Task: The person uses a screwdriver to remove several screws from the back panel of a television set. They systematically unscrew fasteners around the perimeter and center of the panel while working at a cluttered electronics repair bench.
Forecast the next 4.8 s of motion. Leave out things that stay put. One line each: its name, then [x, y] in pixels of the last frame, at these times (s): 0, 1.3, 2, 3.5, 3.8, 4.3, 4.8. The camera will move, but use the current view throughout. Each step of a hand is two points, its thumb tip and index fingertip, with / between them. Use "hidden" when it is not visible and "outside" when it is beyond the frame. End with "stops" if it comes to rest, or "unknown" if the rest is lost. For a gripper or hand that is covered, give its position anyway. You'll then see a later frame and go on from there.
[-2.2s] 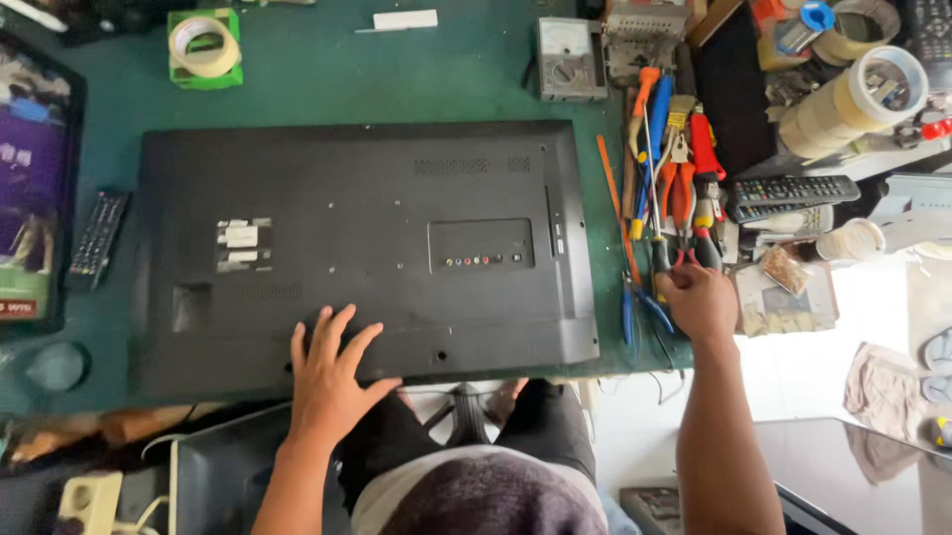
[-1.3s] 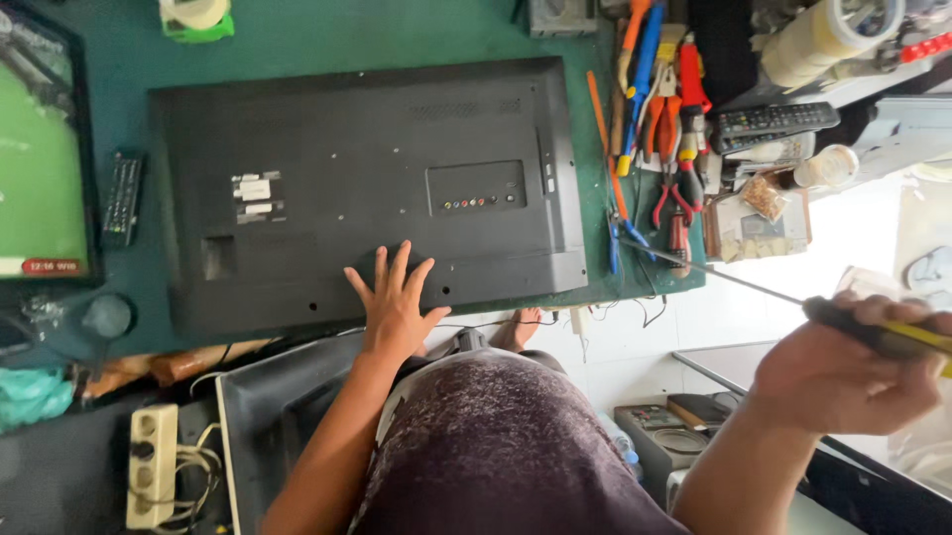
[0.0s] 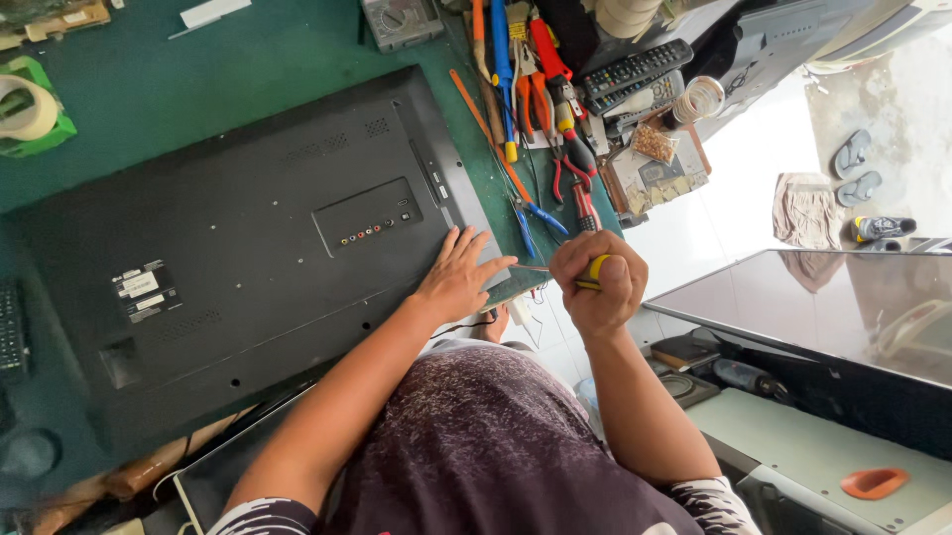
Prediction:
long screwdriver with yellow and black handle: [583, 275] [554, 252] [547, 252] [558, 247] [610, 239] [571, 211] [525, 129]
left hand: [486, 296]/[512, 259] [529, 271]/[542, 253] [535, 269]/[525, 249] [502, 286]/[498, 255] [505, 271]/[502, 256] [359, 241]/[366, 236] [413, 243]/[407, 226]
right hand: [622, 260]/[568, 272] [586, 231]/[570, 226] [513, 269]/[524, 259] [523, 262]/[526, 252] [561, 255]/[567, 238] [516, 220]/[528, 202] [488, 142]/[496, 132]

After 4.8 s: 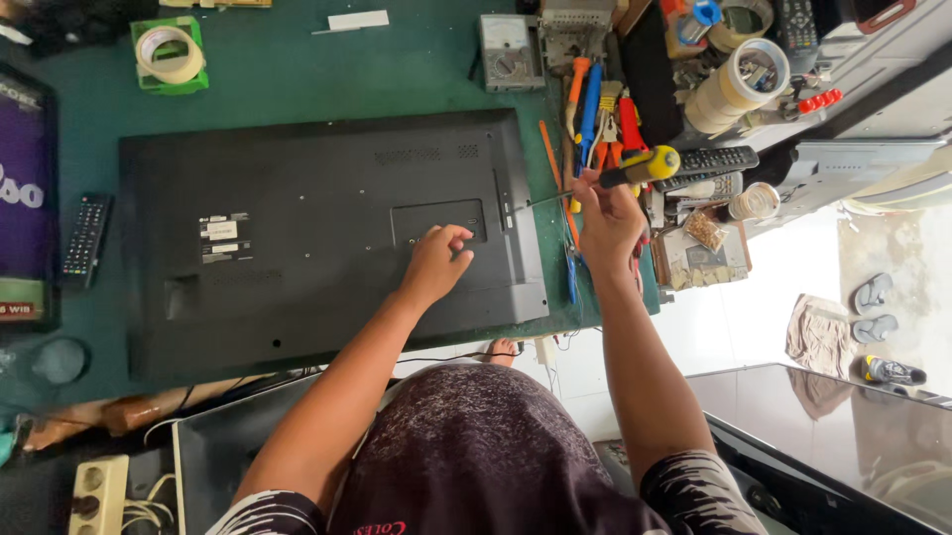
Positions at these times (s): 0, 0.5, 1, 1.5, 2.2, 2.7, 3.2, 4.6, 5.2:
long screwdriver with yellow and black handle: [611, 178] [596, 163] [592, 170] [589, 180] [594, 155] [590, 155] [590, 132] [587, 134] [590, 144]
left hand: [468, 255]/[468, 239] [467, 271]/[465, 246] [467, 271]/[465, 246] [545, 189]/[543, 159] [591, 166]/[603, 138] [588, 166]/[598, 138] [598, 151]/[581, 125] [476, 265]/[473, 259] [463, 241]/[462, 235]
right hand: [575, 181]/[584, 175] [566, 170]/[571, 165] [567, 175]/[569, 171] [561, 183]/[566, 195] [568, 173]/[586, 196] [566, 174]/[581, 196] [567, 168]/[576, 183] [557, 157]/[568, 140] [561, 158]/[572, 143]

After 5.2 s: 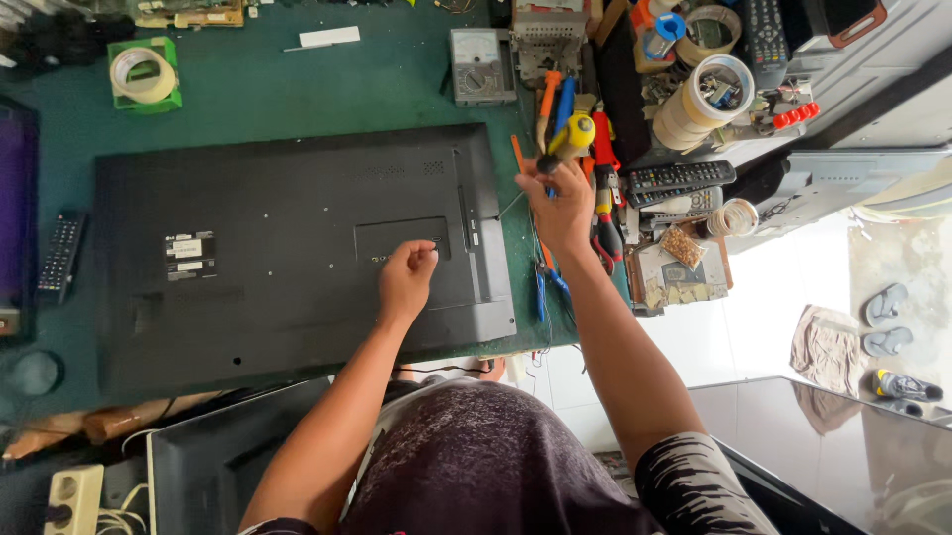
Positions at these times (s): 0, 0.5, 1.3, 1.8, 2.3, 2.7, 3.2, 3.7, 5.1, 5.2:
long screwdriver with yellow and black handle: [549, 162] [593, 180] [598, 193] [619, 180] [488, 77] [420, 66] [420, 69] [399, 54] [387, 57] [383, 51]
left hand: [431, 256]/[431, 250] [458, 224]/[462, 220] [473, 221]/[475, 215] [478, 191]/[481, 190] [386, 194]/[393, 187] [361, 217]/[367, 211] [361, 217]/[367, 211] [361, 217]/[367, 212] [384, 109]/[384, 88] [387, 99]/[392, 91]
right hand: [520, 176]/[530, 160] [557, 194]/[559, 195] [557, 200]/[566, 186] [570, 181]/[584, 168] [454, 90]/[459, 82] [399, 82]/[400, 74] [406, 88]/[405, 81] [384, 73]/[391, 72] [358, 77]/[372, 68] [363, 68]/[367, 59]

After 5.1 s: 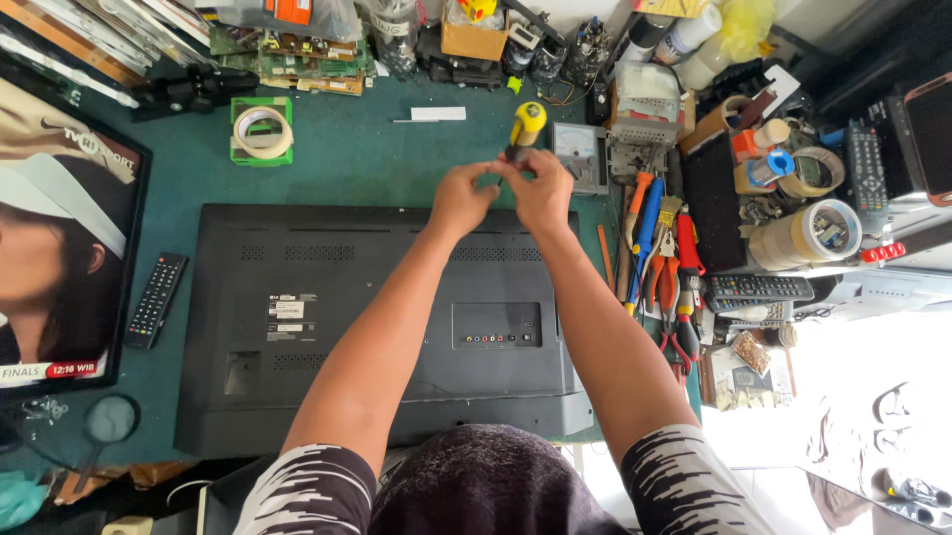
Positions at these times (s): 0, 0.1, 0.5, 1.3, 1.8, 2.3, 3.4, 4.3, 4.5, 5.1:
long screwdriver with yellow and black handle: [516, 149] [513, 142] [525, 141] [520, 145] [515, 147] [526, 141] [665, 176] [651, 174] [642, 174] [637, 170]
left hand: [497, 190]/[499, 170] [501, 181]/[504, 173] [503, 174]/[499, 185] [507, 179]/[502, 183] [503, 180]/[498, 173] [499, 198]/[491, 177] [496, 218]/[498, 220] [491, 270]/[501, 261] [487, 301]/[506, 292] [506, 314]/[507, 315]
right hand: [492, 166]/[507, 160] [501, 160]/[505, 152] [500, 161]/[507, 146] [503, 163]/[509, 151] [490, 167]/[506, 155] [514, 159]/[515, 144] [622, 183]/[632, 173] [623, 183]/[628, 179] [618, 181]/[624, 193] [609, 179]/[619, 180]

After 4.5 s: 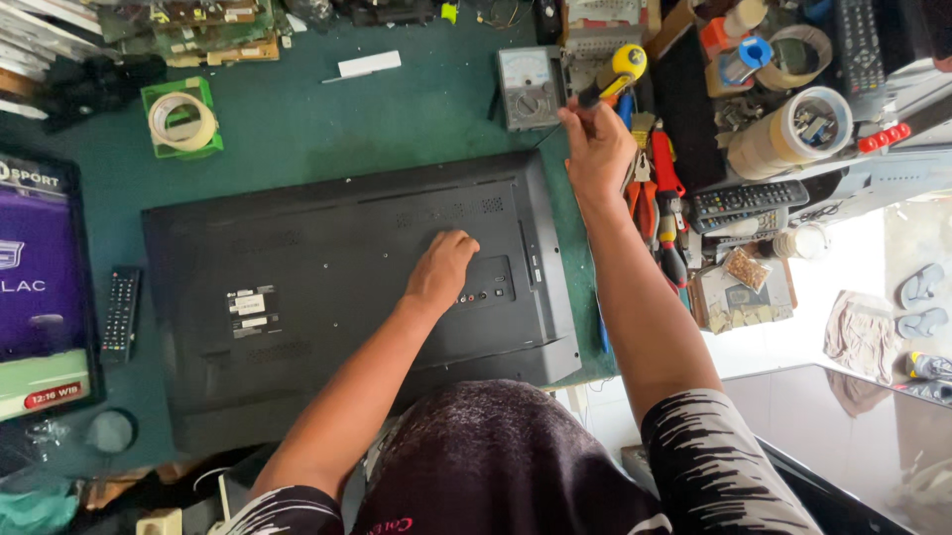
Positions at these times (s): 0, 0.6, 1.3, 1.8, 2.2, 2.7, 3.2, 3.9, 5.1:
long screwdriver with yellow and black handle: [589, 97] [584, 92] [607, 71] [612, 74] [611, 86] [579, 87] [578, 87] [571, 83] [586, 86]
left hand: [455, 263]/[473, 250] [472, 275]/[474, 275] [623, 73]/[662, 5] [627, 78]/[660, 21] [606, 97]/outside [554, 125]/[556, 124] [559, 125]/[557, 124] [559, 115]/[555, 130] [572, 108]/[564, 97]
right hand: [564, 110]/[573, 122] [554, 108]/[566, 108] [580, 110]/[591, 130] [581, 109]/[588, 128] [591, 115]/[590, 132] [561, 107]/[571, 107] [559, 106]/[566, 103] [552, 104]/[562, 108] [551, 90]/[568, 70]

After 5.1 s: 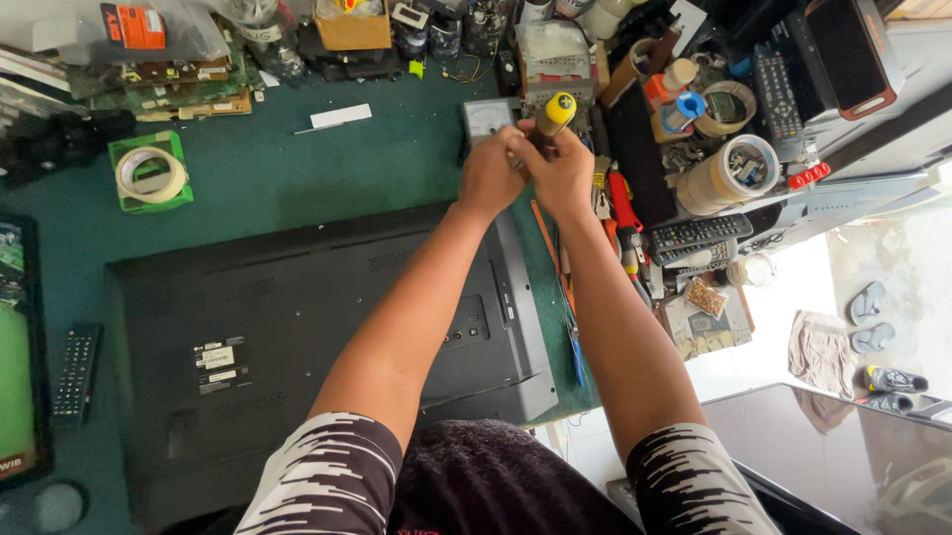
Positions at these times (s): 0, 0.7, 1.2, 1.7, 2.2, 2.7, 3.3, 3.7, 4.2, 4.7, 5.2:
long screwdriver with yellow and black handle: [541, 137] [530, 146] [532, 117] [543, 127] [593, 152] [541, 182] [390, 181] [310, 184] [314, 181] [301, 162] [286, 153]
left hand: [530, 156]/[522, 146] [516, 181]/[506, 154] [460, 265]/[448, 227] [458, 262]/[445, 225] [455, 226]/[456, 218] [424, 301]/[428, 299] [339, 260]/[331, 245] [336, 253]/[330, 210] [329, 253]/[330, 211] [301, 199]/[307, 188] [300, 192]/[314, 186]
right hand: [509, 141]/[523, 123] [503, 162]/[521, 155] [513, 143]/[516, 133] [520, 149]/[525, 138] [546, 176]/[554, 155] [501, 209]/[506, 188] [362, 202]/[364, 191] [297, 201]/[302, 193] [298, 197]/[305, 191] [282, 190]/[297, 182] [226, 111]/[295, 120]

